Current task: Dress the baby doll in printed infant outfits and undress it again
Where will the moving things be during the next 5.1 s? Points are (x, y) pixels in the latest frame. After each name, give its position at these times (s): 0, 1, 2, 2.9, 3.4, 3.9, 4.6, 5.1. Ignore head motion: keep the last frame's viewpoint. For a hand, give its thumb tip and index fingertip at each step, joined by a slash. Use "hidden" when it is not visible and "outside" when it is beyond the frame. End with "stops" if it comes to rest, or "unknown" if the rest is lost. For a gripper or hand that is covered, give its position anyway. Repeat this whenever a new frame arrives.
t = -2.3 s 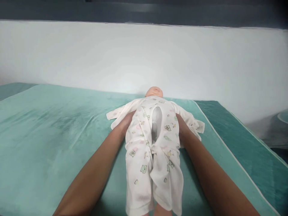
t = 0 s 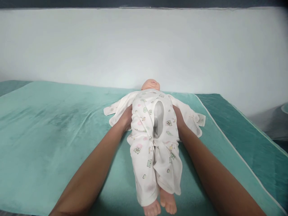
white printed baby pants: (155, 142) (151, 145) (151, 144) (149, 150) (150, 154) (152, 153) (151, 155) (149, 141)
left hand: (143, 108)/(144, 107) (144, 96)/(141, 99) (128, 153)/(131, 147) (127, 198)/(128, 197) (119, 202)/(122, 198) (167, 199)/(165, 193) (138, 197)/(144, 198) (130, 137)/(135, 127)
right hand: (165, 110)/(164, 111) (155, 100)/(159, 102) (163, 166)/(158, 154) (153, 191)/(146, 191) (176, 212)/(166, 204) (179, 197)/(175, 197) (189, 212)/(189, 213) (167, 141)/(161, 135)

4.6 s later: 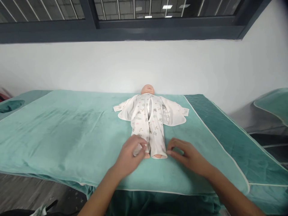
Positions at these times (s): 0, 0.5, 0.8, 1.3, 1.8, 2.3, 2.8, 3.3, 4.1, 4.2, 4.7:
white printed baby shirt: (150, 102) (150, 102) (150, 102) (150, 102) (150, 102) (150, 102) (151, 105) (148, 105) (148, 110) (149, 111) (149, 117)
left hand: (141, 145)/(145, 145) (134, 124)/(137, 118) (141, 120)/(142, 115) (142, 120)/(142, 116) (140, 119)/(140, 118) (135, 128)/(135, 132) (129, 120)/(130, 122) (123, 118)/(119, 116) (138, 108)/(139, 110) (147, 111)/(148, 115) (145, 92)/(149, 94)
right hand: (169, 150)/(170, 153) (161, 125)/(156, 122) (157, 123)/(154, 119) (156, 125)/(154, 124) (155, 125)/(151, 122) (166, 133)/(162, 136) (179, 117)/(182, 117) (158, 106)/(160, 108) (152, 94)/(153, 96) (152, 94)/(152, 96) (152, 94)/(151, 94)

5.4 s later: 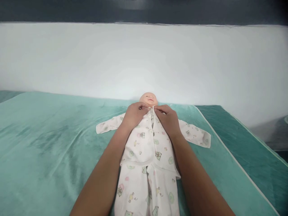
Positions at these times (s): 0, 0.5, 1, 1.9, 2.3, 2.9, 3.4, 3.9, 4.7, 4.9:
left hand: (149, 109)/(150, 110) (148, 108)/(148, 111) (146, 109)/(151, 109) (143, 116)/(149, 115) (148, 119)/(150, 119) (148, 119)/(149, 120) (150, 119)/(150, 121) (153, 118)/(151, 121) (152, 120)/(150, 124) (151, 121)/(149, 121)
right hand: (155, 110)/(152, 109) (151, 111)/(150, 110) (154, 112)/(151, 111) (161, 123)/(157, 118) (152, 122)/(153, 123) (155, 119)/(153, 119) (154, 122)/(153, 120) (155, 120)/(155, 122) (151, 128)/(153, 121) (152, 141)/(159, 141)

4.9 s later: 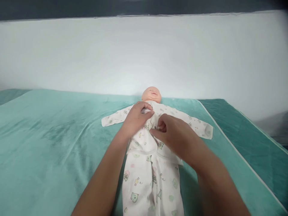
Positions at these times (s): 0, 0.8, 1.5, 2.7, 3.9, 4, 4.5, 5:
left hand: (154, 112)/(153, 112) (159, 127)/(157, 131) (159, 126)/(157, 127) (138, 112)/(139, 112) (102, 126)/(105, 120) (103, 124)/(105, 118) stops
right hand: (155, 130)/(162, 131) (162, 130)/(163, 132) (161, 129)/(159, 126) (168, 122)/(166, 113) (210, 128)/(210, 123) (213, 124)/(214, 120) (204, 128)/(203, 120) (211, 128)/(206, 119)

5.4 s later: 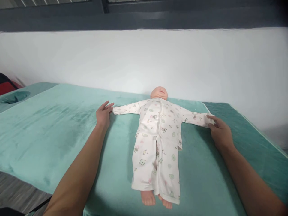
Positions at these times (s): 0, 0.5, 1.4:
left hand: (113, 108)/(110, 101) (117, 110)/(116, 106) (114, 110)/(114, 107)

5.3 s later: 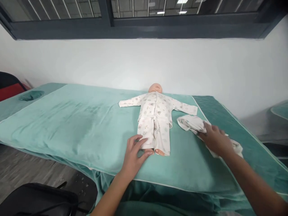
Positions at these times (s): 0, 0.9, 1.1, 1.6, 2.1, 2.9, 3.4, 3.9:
left hand: (149, 152)/(148, 141) (146, 148)/(145, 143) (147, 149)/(146, 142) (145, 151)/(145, 146) (144, 154)/(146, 149) (154, 150)/(157, 147) (151, 154)/(154, 152) (146, 155)/(148, 150)

